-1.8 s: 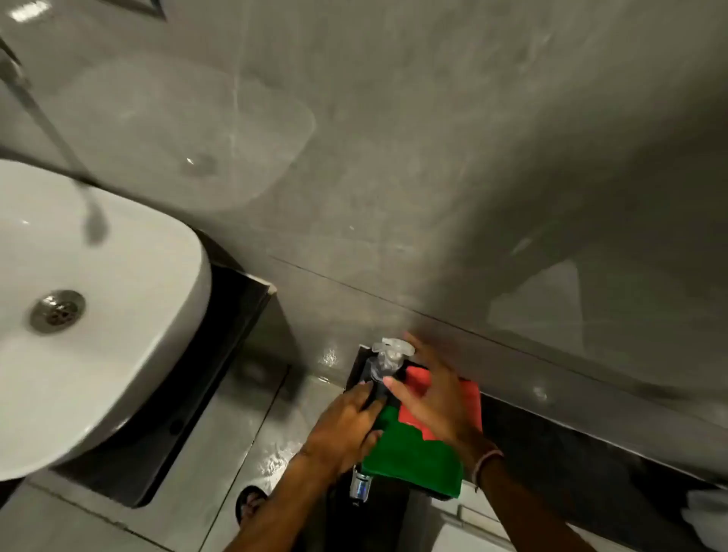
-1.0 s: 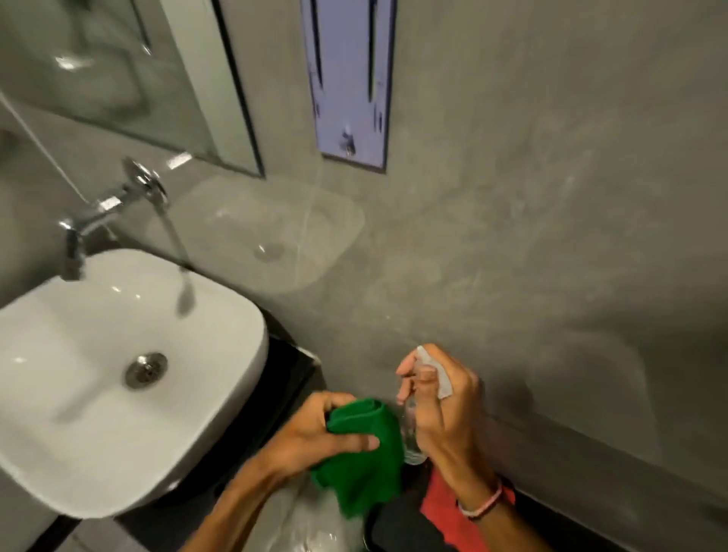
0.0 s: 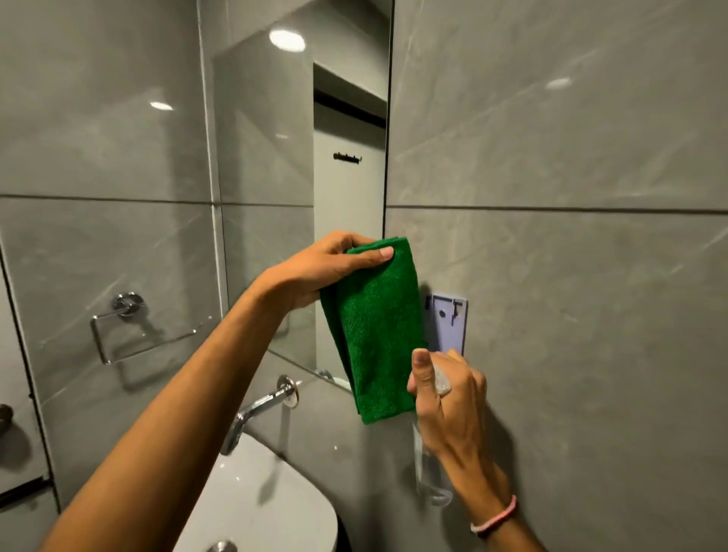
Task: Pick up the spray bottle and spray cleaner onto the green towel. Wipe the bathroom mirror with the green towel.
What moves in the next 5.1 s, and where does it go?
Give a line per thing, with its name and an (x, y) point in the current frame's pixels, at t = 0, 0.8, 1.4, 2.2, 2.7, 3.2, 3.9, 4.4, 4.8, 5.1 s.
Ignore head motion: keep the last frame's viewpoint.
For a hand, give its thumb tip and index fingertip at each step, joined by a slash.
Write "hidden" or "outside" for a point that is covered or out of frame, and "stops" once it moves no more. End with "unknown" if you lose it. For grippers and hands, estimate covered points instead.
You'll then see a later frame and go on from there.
clear spray bottle: (433, 438) outside outside stops
green towel: (379, 328) (418, 542) (393, 539) (297, 141) (316, 12) (243, 288) (331, 36) (241, 227) (322, 265) (344, 25)
left hand: (391, 254)/(396, 270) (430, 472)/(427, 491) (415, 477)/(421, 482) (264, 111)/(318, 104) (329, 4)/outside (242, 286)/(229, 281) (365, 39)/outside (246, 223)/(230, 211) (335, 246)/(309, 239) (394, 22)/outside
right hand: (425, 355)/(421, 396) outside outside (355, 96)/(382, 70) (386, 88)/(412, 29) (390, 91)/(393, 22) (412, 99)/(421, 48) (380, 106)/(382, 54) (390, 108)/(389, 83) outside

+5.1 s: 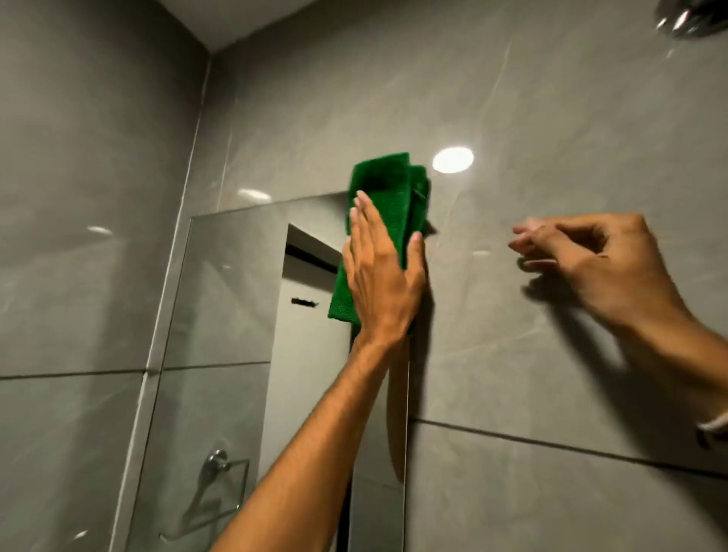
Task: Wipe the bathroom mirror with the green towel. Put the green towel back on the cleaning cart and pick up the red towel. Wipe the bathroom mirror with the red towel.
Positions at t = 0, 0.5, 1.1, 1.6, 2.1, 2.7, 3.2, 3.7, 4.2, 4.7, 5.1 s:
green towel: (378, 233) (550, 283) outside hidden hidden hidden hidden hidden hidden hidden hidden
red towel: hidden hidden hidden hidden hidden hidden hidden (239, 409) (380, 228) (198, 314) (335, 341)
left hand: (419, 232)/(361, 196) (504, 274)/(465, 229) outside unknown
right hand: (523, 217)/(509, 237) (560, 224)/(569, 227) outside unknown

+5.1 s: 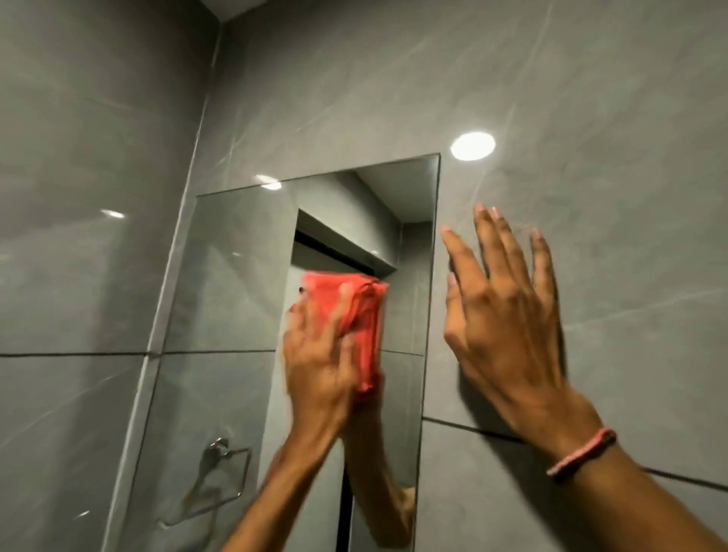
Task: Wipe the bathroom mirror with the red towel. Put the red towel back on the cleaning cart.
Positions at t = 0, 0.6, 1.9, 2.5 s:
red towel: (345, 330) (191, 423) (684, 245) outside
left hand: (349, 331)/(340, 285) (187, 421)/(169, 405) (681, 250)/(586, 123) outside
right hand: (456, 283)/(455, 221) (415, 339)/(435, 276) (679, 196)/(656, 191) unknown

